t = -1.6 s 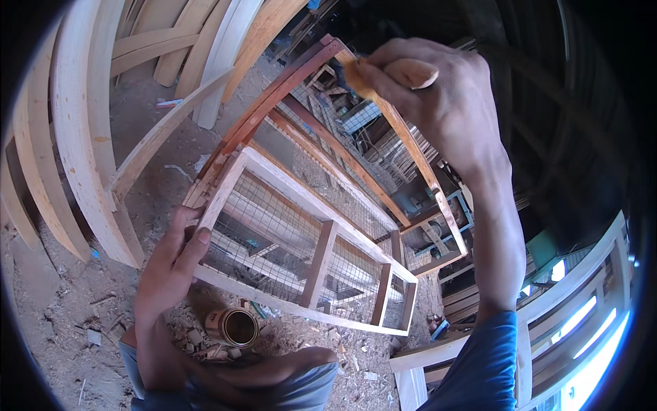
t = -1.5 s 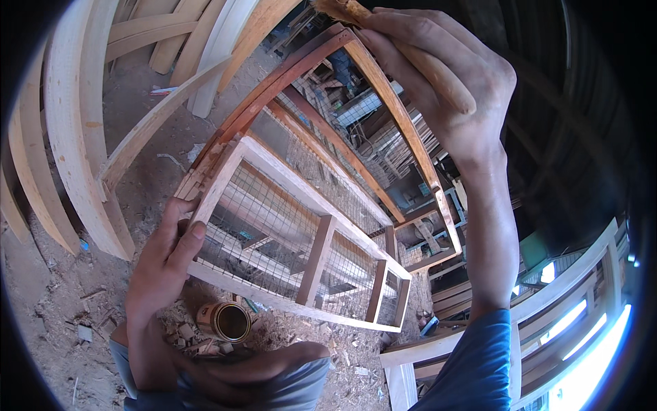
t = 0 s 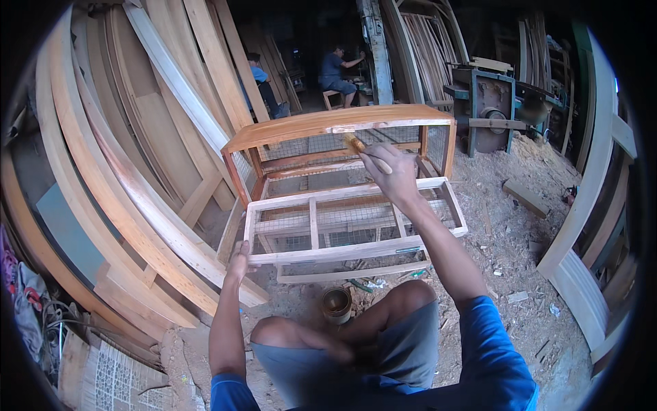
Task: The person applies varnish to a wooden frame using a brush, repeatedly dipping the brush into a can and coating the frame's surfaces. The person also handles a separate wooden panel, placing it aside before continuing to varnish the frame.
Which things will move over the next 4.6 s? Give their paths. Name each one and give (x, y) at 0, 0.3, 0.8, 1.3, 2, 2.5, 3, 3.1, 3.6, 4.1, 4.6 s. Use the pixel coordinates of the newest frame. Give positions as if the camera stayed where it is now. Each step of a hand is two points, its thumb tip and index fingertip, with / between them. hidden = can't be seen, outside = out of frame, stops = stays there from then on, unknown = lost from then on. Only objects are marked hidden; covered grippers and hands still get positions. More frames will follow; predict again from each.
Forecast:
wooden-handled varnish brush: (368, 155) (323, 147) (320, 144) (359, 135) (372, 137) (337, 117) (361, 109) (338, 106) (362, 109) (361, 115) (365, 162)
left hand: (245, 240)/(250, 244) (246, 238)/(249, 242) (245, 242)/(251, 248) (243, 244)/(249, 249) (241, 243)/(247, 250) (241, 245)/(248, 250) (243, 245)/(250, 250) (243, 244)/(250, 249) (244, 245)/(250, 248) (243, 245)/(250, 250) (253, 224)/(250, 220)
right hand: (366, 166)/(368, 161) (318, 161)/(319, 154) (311, 156)/(314, 150) (361, 132)/(367, 133) (368, 135)/(373, 141) (338, 126)/(334, 115) (353, 112)/(359, 106) (335, 116)/(342, 112) (355, 115)/(360, 112) (364, 118)/(364, 116) (362, 174)/(365, 166)

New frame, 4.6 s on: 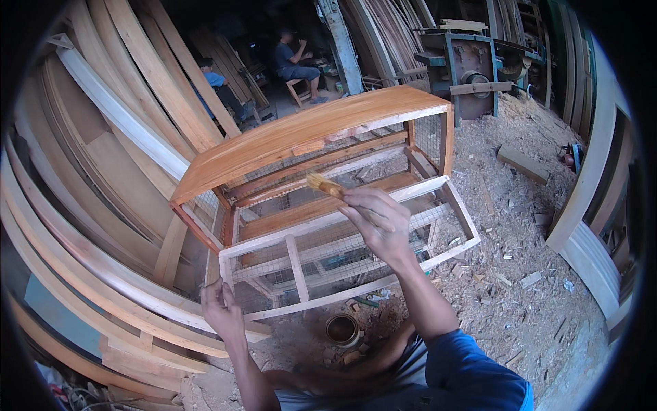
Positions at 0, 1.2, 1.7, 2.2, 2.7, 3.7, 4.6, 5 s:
wooden-handled varnish brush: (347, 197) (432, 265) (344, 184) (330, 177) (353, 166) (349, 169) (342, 152) (340, 155)
pale wooden door panel with wire mesh: (344, 255) (356, 246) (344, 250) stops
left hand: (230, 285)/(225, 280) (307, 145)/(294, 151) (296, 281)/(290, 276) (302, 286)/(293, 277) (302, 284)/(297, 280) (300, 285)/(295, 280) (292, 289)/(287, 284) (295, 287)/(289, 282)
right hand: (345, 215)/(348, 204) (437, 273)/(440, 271) (346, 181)/(351, 181) (334, 185)/(340, 191) (355, 170)/(362, 177) (352, 171)/(359, 177) (344, 154)/(350, 160) (347, 150)/(350, 154)

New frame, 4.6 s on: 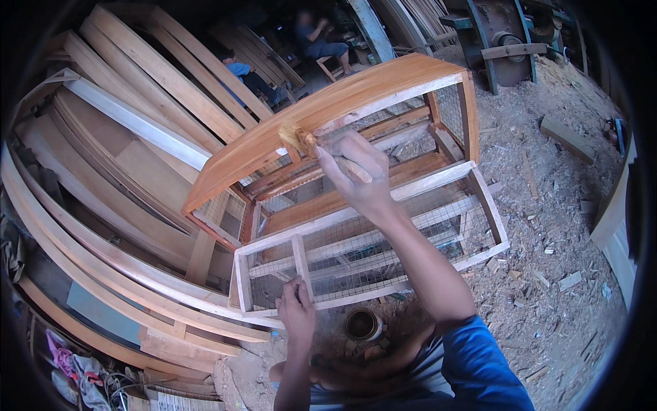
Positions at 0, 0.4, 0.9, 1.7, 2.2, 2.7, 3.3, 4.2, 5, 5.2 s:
wooden-handled varnish brush: (321, 152) (326, 153) (327, 167) (285, 190) (307, 167) (313, 198) (263, 141) (256, 130) (332, 150) (374, 122)
left hand: (303, 287)/(299, 282) (305, 286)/(300, 280) (312, 286)/(307, 280) (327, 308)/(321, 301) (326, 308)/(320, 302) (326, 308)/(319, 303) (326, 309)/(319, 303) (325, 307)/(317, 302) (287, 177)/(270, 164) (296, 163)/(272, 145)
right hand: (324, 154)/(332, 160) (334, 146)/(338, 150) (342, 174)/(347, 180) (293, 213)/(288, 215) (314, 194)/(304, 186) (321, 214)/(313, 206) (262, 145)/(264, 137) (263, 144)/(259, 137) (336, 159)/(335, 147) (376, 124)/(377, 115)

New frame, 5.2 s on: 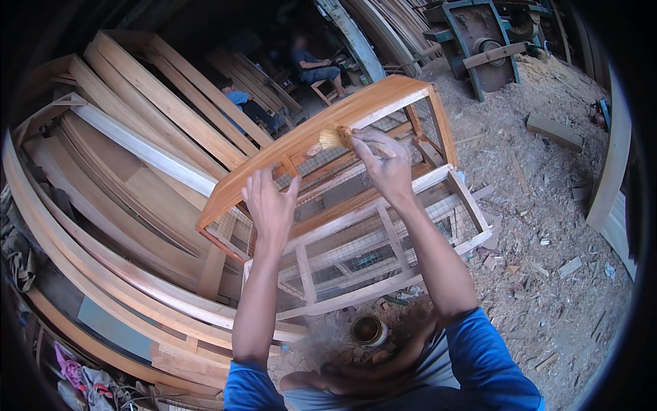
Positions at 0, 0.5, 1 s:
wooden-handled varnish brush: (356, 140) (436, 283) (410, 322)
left hand: (295, 180)/(274, 166) (293, 174)/(287, 158) (292, 172)/(291, 164)
right hand: (357, 142)/(358, 134) (439, 294)/(443, 291) (415, 330)/(418, 327)

